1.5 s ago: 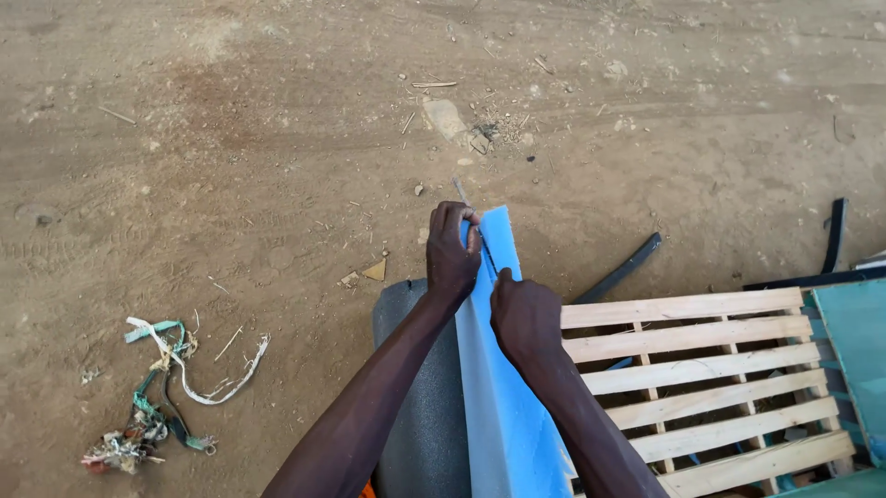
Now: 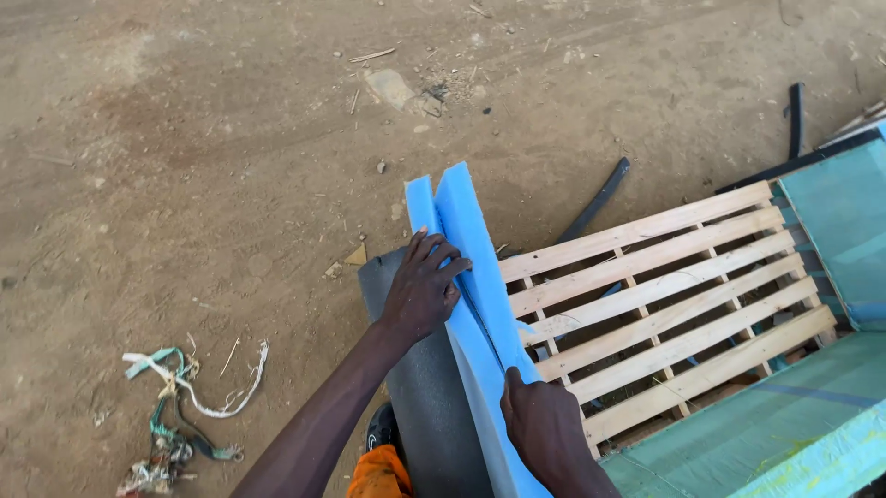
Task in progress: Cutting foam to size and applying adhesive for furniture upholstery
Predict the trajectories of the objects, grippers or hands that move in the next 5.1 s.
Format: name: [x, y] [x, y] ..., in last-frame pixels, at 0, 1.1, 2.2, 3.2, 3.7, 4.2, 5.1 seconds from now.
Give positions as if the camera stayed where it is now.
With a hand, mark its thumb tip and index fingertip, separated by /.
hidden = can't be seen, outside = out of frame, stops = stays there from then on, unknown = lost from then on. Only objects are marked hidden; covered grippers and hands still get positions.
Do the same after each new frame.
blue foam slab: [491, 367] [503, 406] [533, 495] [519, 497] outside outside outside
long knife blade: [491, 346] [532, 439] outside outside outside outside outside
left hand: [449, 279]/[468, 266] [438, 286]/[471, 259] [500, 427]/[531, 423] [478, 455]/[516, 419] [465, 456]/[510, 419] [487, 458]/[508, 432] outside
right hand: [504, 391]/[515, 393] [536, 465]/[541, 441] outside outside outside outside outside

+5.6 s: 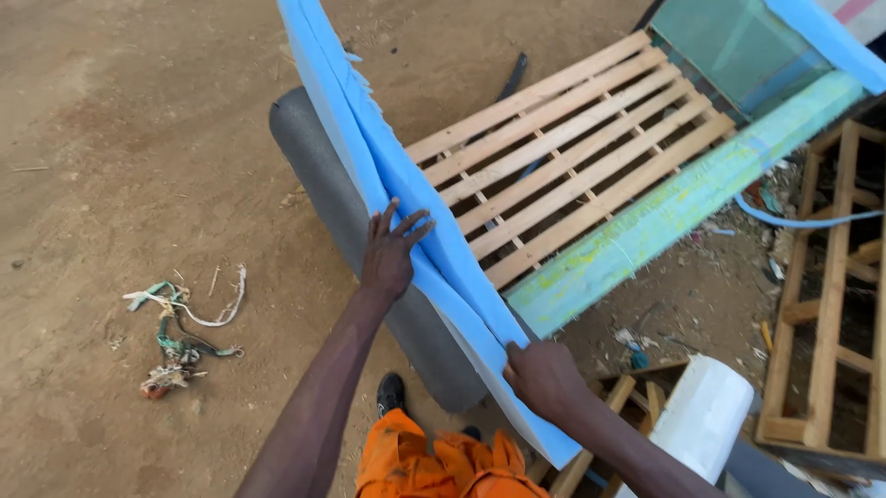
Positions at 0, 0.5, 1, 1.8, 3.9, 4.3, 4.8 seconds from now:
blue foam slab: [401, 205] [407, 210] [417, 233] [454, 227] [428, 243] [411, 200] [383, 207]
long knife blade: [498, 342] [524, 380] [520, 385] [554, 435] [593, 398] [556, 332] [552, 341]
left hand: [399, 243]/[434, 223] [464, 272]/[455, 258] [493, 340]/[492, 333] [481, 339]/[506, 316] [438, 359]/[427, 338] [427, 350]/[420, 321] [399, 335]/[408, 342]
right hand: [507, 365]/[510, 343] [529, 400]/[537, 394] [533, 409]/[538, 390] [564, 457]/[572, 470] [588, 446]/[576, 451] [555, 371]/[546, 374] [528, 373]/[543, 376]

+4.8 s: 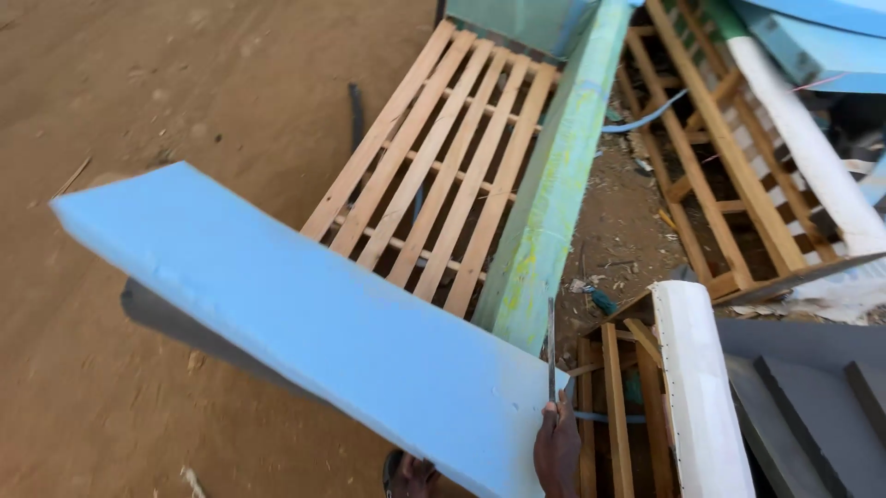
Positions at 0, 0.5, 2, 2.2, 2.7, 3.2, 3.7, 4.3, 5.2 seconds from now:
blue foam slab: [318, 325] [294, 350] [416, 392] [397, 376] [346, 358] [377, 355] [360, 345] [345, 362] [347, 338]
long knife blade: [551, 353] [562, 367] [524, 392] outside outside outside [590, 372] [467, 339] [538, 331]
right hand: [552, 397]/[561, 387] [561, 418]/[564, 403] [528, 449]/[520, 459] outside outside outside [553, 446]/[540, 438] [450, 407]/[452, 404] [505, 391]/[483, 385]

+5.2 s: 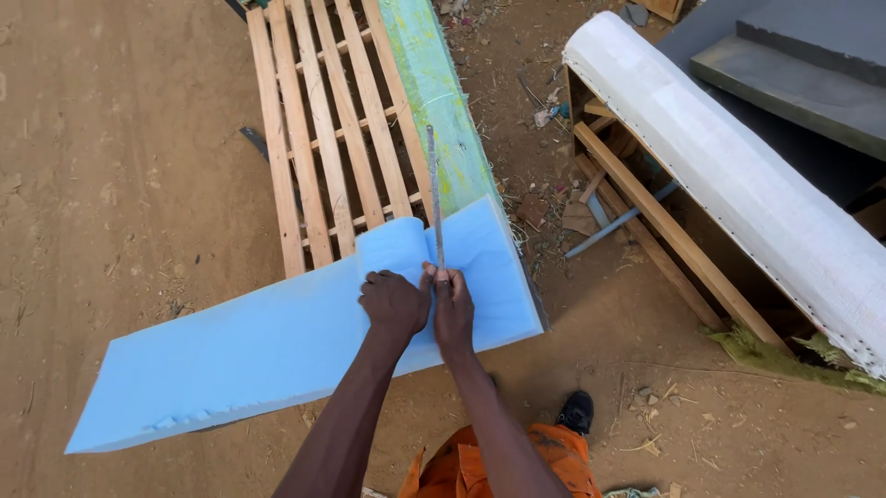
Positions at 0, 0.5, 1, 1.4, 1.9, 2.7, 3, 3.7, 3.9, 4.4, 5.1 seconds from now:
blue foam slab: [298, 332] [309, 335] [322, 332] [323, 334] [324, 329] [326, 324] [335, 330] [326, 339] [320, 339] [307, 343] [313, 335]
long knife blade: [435, 196] [439, 265] [449, 321] [443, 330] [442, 276] [443, 324] [398, 283] [386, 271] [394, 339] [453, 379] [342, 245]
left hand: [433, 268]/[378, 277] [436, 281]/[397, 287] [424, 280]/[392, 285] [415, 281]/[388, 288] [406, 278]/[365, 284] [378, 285]/[364, 291] [361, 290]/[353, 298] [340, 297]/[353, 303] [335, 297]/[349, 304] [329, 312]/[338, 301] [353, 304]/[309, 317]
right hand: [445, 269]/[431, 278] [456, 318]/[455, 329] [462, 371]/[462, 381] [455, 372]/[455, 386] [459, 344]/[460, 362] [472, 402]/[462, 407] [413, 317]/[416, 326] [409, 329]/[415, 347] [404, 359]/[410, 381] [486, 459]/[490, 485] [379, 325]/[375, 330]

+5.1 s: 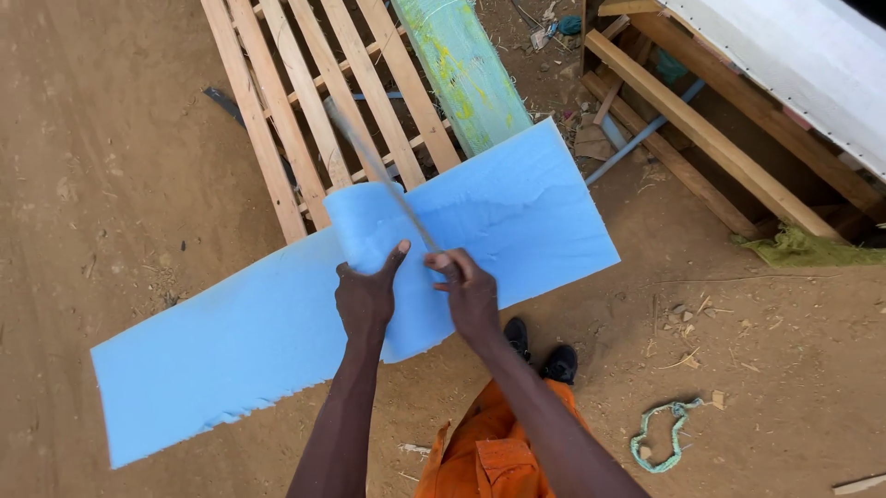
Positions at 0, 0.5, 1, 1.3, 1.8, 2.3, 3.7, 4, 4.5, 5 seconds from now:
blue foam slab: [360, 284] [377, 279] [390, 284] [391, 282] [374, 286] [366, 293] [306, 307] [290, 312] [344, 298] [367, 287]
long knife blade: [379, 174] [410, 245] [454, 277] [397, 243] [469, 338] [405, 305] [516, 331] [378, 205] [408, 224] [348, 240]
left hand: [403, 240]/[348, 267] [384, 238]/[352, 258] [350, 254]/[341, 256] [342, 261]/[332, 261] [318, 275]/[316, 270] [305, 275]/[285, 288] [293, 295]/[311, 284] [314, 291]/[278, 296] [377, 264]/[286, 288] [334, 292]/[269, 304]
right hand: [436, 260]/[429, 267] [435, 281]/[438, 292] [489, 352]/[483, 364] [421, 284]/[427, 299] [509, 415]/[503, 427] [419, 337]/[426, 353] [546, 424]/[542, 447] [405, 278]/[406, 287] [405, 301]/[398, 310] [371, 287]/[377, 299]

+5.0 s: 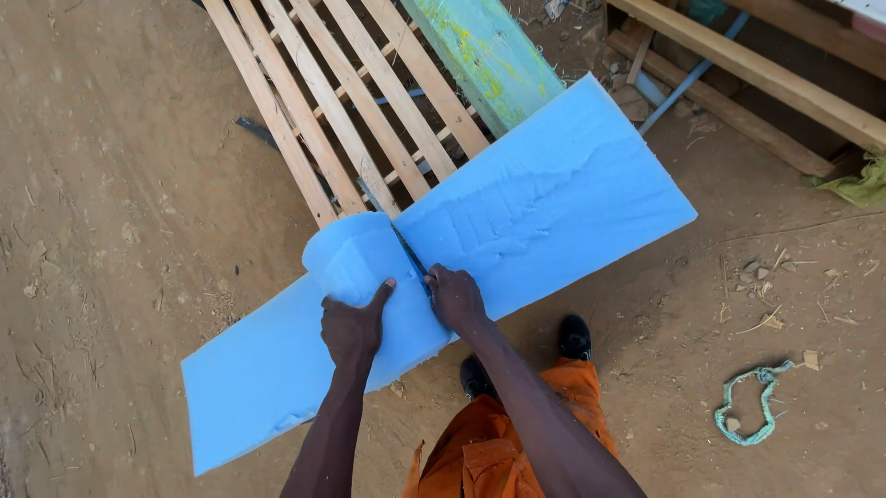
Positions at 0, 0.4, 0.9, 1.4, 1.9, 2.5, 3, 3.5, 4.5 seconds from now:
blue foam slab: [422, 277] [418, 278] [413, 277] [415, 280] [410, 288] [391, 308] [391, 298] [381, 308] [372, 303]
long knife blade: [397, 232] [465, 398] [384, 248] [449, 397] [366, 263] [460, 374] [398, 333] [499, 391] [273, 245]
left hand: [392, 284]/[332, 304] [373, 292]/[335, 305] [355, 305]/[330, 312] [333, 321]/[327, 309] [319, 323]/[316, 326] [298, 324]/[299, 319] [284, 340]/[296, 320] [277, 352]/[300, 326] [296, 309]/[249, 334]
right hand: [427, 277]/[433, 288] [506, 440]/[505, 451] [414, 284]/[426, 301] [484, 437]/[484, 451] [394, 303]/[398, 305] [487, 455]/[482, 451] [399, 341]/[401, 341] [547, 471]/[546, 472] [319, 306]/[321, 310]

